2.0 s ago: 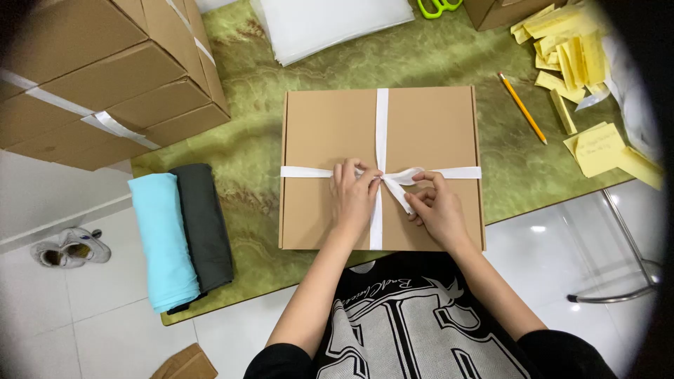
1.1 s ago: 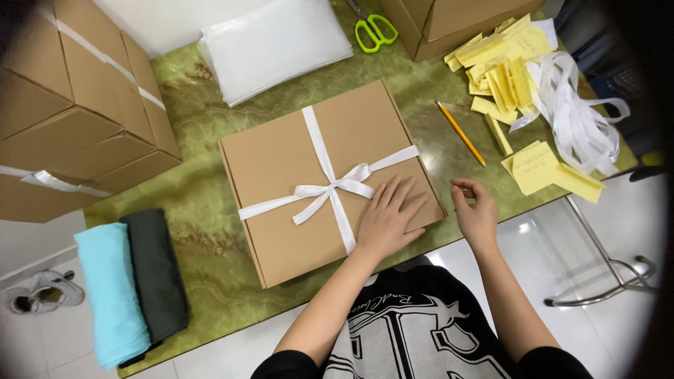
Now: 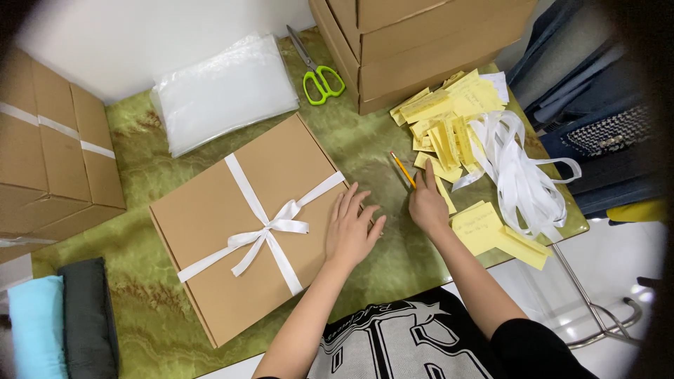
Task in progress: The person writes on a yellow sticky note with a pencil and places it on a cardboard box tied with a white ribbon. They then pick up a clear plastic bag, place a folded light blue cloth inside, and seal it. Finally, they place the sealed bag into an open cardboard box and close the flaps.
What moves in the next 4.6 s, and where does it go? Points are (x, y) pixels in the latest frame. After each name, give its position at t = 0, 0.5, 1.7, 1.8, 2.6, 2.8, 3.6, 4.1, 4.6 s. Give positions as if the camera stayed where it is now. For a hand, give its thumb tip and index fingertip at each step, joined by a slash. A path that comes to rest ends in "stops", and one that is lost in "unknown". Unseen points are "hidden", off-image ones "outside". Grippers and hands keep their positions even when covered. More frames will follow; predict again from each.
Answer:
orange pencil: (409, 177) (457, 158) (567, 226) (583, 247) (563, 258) (542, 242) (449, 191) (370, 222) (361, 208)
rectangular yellow sticky note: (522, 247) (522, 247) (514, 246) (520, 248) (506, 245) (486, 245) (408, 219) (354, 262) (339, 242)
narrow folded yellow paper strip: (445, 197) (428, 197) stops
folded yellow note with handwriting: (437, 166) (427, 164) (452, 170) stops
left hand: (385, 218)/(377, 209) (384, 217)/(377, 210) (378, 214)/(377, 213) (378, 214)/(378, 213) (416, 223)/(416, 208) (470, 250)/(472, 215) (396, 228)/(405, 227) (367, 266)/(360, 256) (322, 245)/(320, 243)
right hand: (416, 195)/(418, 174) (446, 166)/(442, 149) (540, 240)/(538, 235) (550, 255)/(556, 250) (534, 259)/(539, 251) (513, 249)/(513, 247) (436, 197)/(423, 195) (362, 247)/(362, 237) (357, 230)/(355, 220)

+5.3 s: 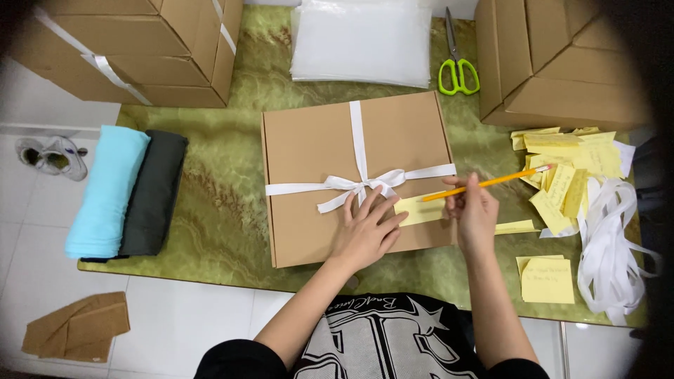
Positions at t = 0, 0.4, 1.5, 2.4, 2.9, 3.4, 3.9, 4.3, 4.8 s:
orange pencil: (487, 183) (472, 198) (462, 211) (459, 230) (440, 224) (435, 213) (470, 222) (475, 222) (477, 222)
rectangular yellow sticky note: (420, 211) (415, 214) (425, 206) (421, 211) (422, 214) (431, 215) (440, 209) stops
left hand: (399, 231)/(406, 218) (399, 229)/(401, 223) (392, 226)/(395, 223) (391, 227)/(392, 211) (390, 222)/(392, 203) (409, 230)/(416, 224) (408, 231)/(413, 224) stops
right hand: (475, 177)/(448, 181) (434, 194)/(436, 193) (406, 211)/(408, 206) (439, 191)/(430, 184) (424, 204)/(427, 192) (435, 202)/(439, 192) (421, 208)/(424, 201) (422, 214)/(422, 209) (425, 213)/(424, 208)

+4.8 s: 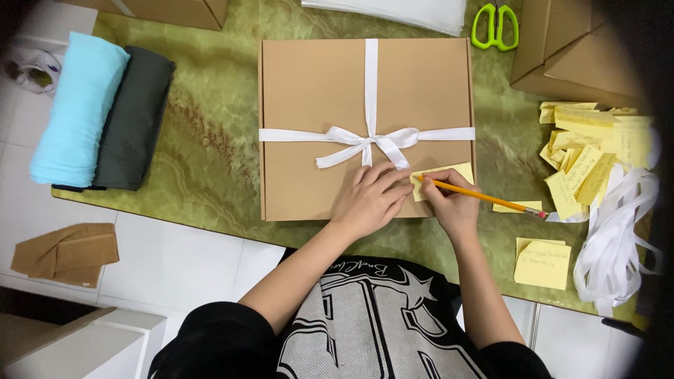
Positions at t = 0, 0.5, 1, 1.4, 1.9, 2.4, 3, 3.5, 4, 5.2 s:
orange pencil: (481, 196) (482, 196) (484, 196) (485, 197) (493, 198) (491, 195) (496, 193) (495, 193) (498, 192) (500, 195)
right hand: (427, 180)/(426, 175) (430, 179)/(429, 175) (431, 179)/(431, 174) (434, 180)/(432, 176) (440, 174)/(441, 163) (431, 183)/(433, 176) (437, 180)/(438, 175) (435, 182)/(436, 177) (439, 180)/(440, 175) (445, 178)/(445, 174)

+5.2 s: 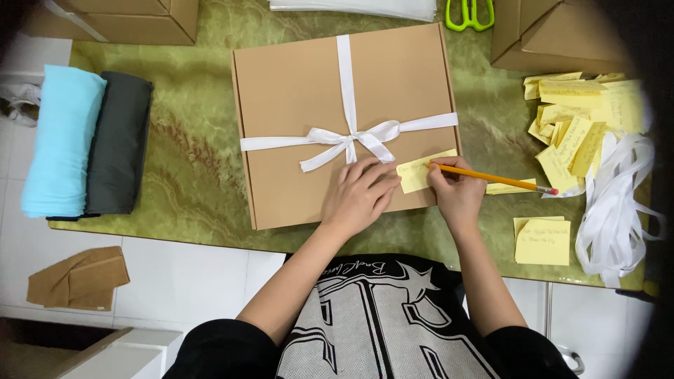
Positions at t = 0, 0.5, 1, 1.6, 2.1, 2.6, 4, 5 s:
orange pencil: (491, 178) (489, 179) (499, 183) (474, 188) (478, 180) (477, 178) (484, 186) (490, 183)
rectangular yellow sticky note: (425, 171) (424, 172) (421, 176) (400, 183) (406, 181) stops
left hand: (390, 187)/(396, 183) (399, 175)/(399, 164) (397, 172)/(391, 172) (375, 177)/(370, 176) stops
right hand: (434, 167)/(434, 162) (433, 166)/(434, 161) (437, 162)/(438, 156) (415, 168)/(415, 162) (417, 174)/(415, 170) (418, 173)/(415, 170) (429, 170)/(428, 167) (435, 171)/(432, 168)

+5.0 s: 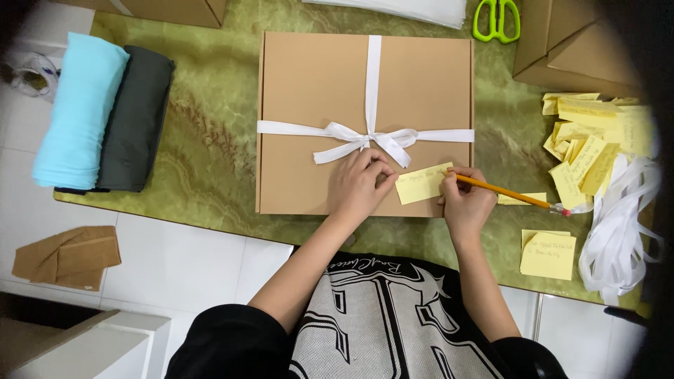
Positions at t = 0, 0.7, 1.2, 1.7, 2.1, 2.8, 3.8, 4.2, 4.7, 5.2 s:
orange pencil: (507, 193) (466, 197) (466, 196) (468, 199) (476, 193) (474, 197) (502, 203) (472, 200) stops
right hand: (452, 176)/(450, 173) (407, 190)/(407, 185) (408, 187)/(406, 184) (408, 188)/(408, 185) (417, 187)/(414, 184) (413, 189)/(415, 183) (435, 186)/(435, 179) (414, 188)/(413, 183) stops

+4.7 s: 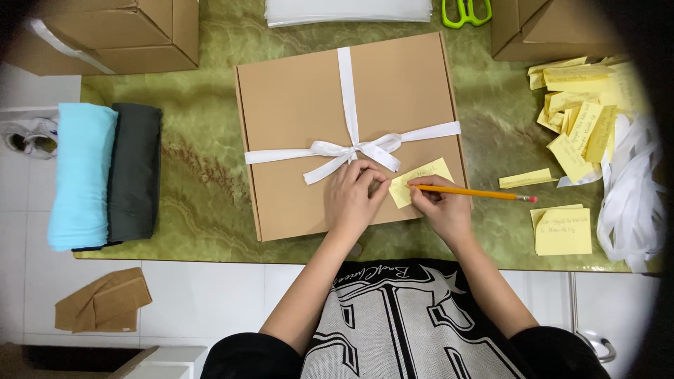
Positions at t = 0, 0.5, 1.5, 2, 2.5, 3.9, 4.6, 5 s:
orange pencil: (472, 192) (473, 193) (479, 191) (481, 187) (485, 189) (504, 184) (493, 188) (493, 188)
right hand: (413, 189)/(411, 184) (415, 190)/(414, 186) (421, 189)/(418, 184) (423, 188)/(420, 185) (427, 185)/(424, 183) (435, 182)/(434, 174) (428, 184)/(428, 177) (428, 185)/(428, 180)

